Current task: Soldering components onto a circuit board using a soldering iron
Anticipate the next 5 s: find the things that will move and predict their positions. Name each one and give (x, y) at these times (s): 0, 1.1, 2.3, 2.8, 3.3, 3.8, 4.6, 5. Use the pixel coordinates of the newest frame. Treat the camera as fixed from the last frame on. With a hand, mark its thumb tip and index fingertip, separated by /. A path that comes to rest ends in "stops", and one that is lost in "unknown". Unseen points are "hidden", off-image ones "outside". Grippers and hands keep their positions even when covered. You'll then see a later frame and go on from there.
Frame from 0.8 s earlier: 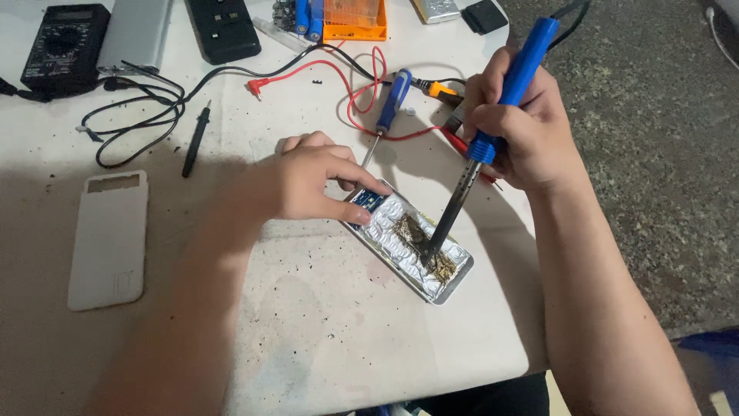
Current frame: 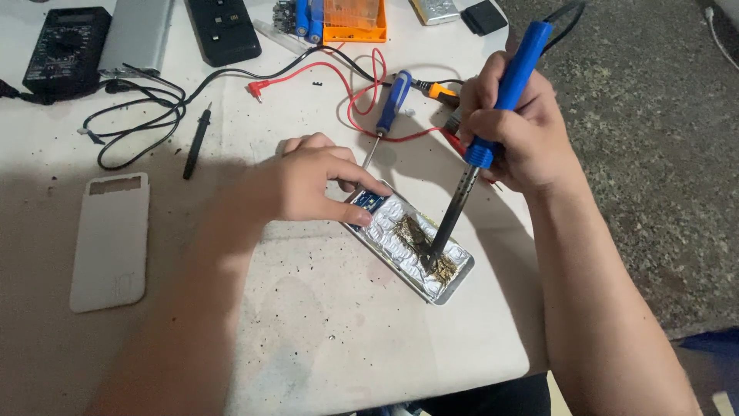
blue-handled soldering iron: (483, 148) (473, 155) (498, 134) (491, 136) (491, 136) (494, 139) (490, 120) (477, 121)
opened power bank with blue circuit board and silver battery: (409, 243) (408, 241) (393, 224) (392, 222) (391, 221) (392, 221) (394, 237) (394, 238)
left hand: (370, 226)/(390, 197) (384, 252)/(391, 190) (368, 241)/(367, 186) (367, 239)/(361, 183) (368, 237)/(362, 184) (369, 235)/(364, 185) (367, 245)/(384, 192) (367, 245)/(385, 191)
right hand: (468, 121)/(491, 111) (457, 128)/(482, 114) (494, 103)/(514, 88) (486, 109)/(504, 92) (485, 106)/(506, 95) (486, 111)/(508, 95) (491, 88)/(514, 78) (476, 92)/(498, 81)

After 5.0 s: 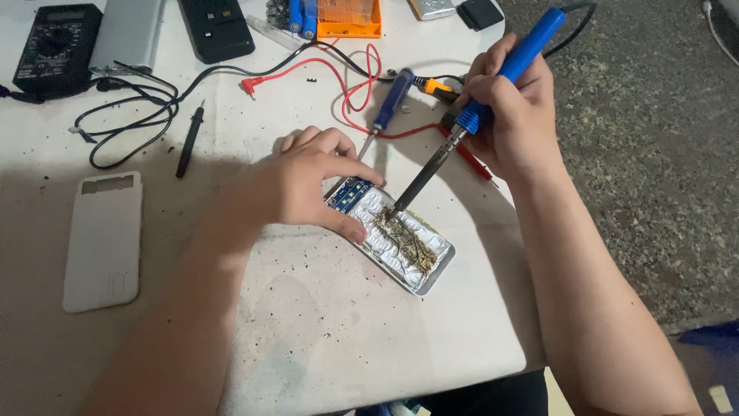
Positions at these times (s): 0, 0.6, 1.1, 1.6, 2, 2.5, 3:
left hand: (363, 242)/(381, 187) (363, 241)/(382, 186) (364, 209)/(379, 183) (362, 197)/(377, 178) (362, 198)/(375, 177) (362, 197)/(374, 177) (370, 197)/(382, 178)
right hand: (471, 86)/(493, 75) (466, 87)/(485, 75) (478, 84)/(494, 75) (486, 74)/(503, 63) (481, 68)/(499, 61) (478, 70)/(498, 61) (474, 70)/(494, 61)

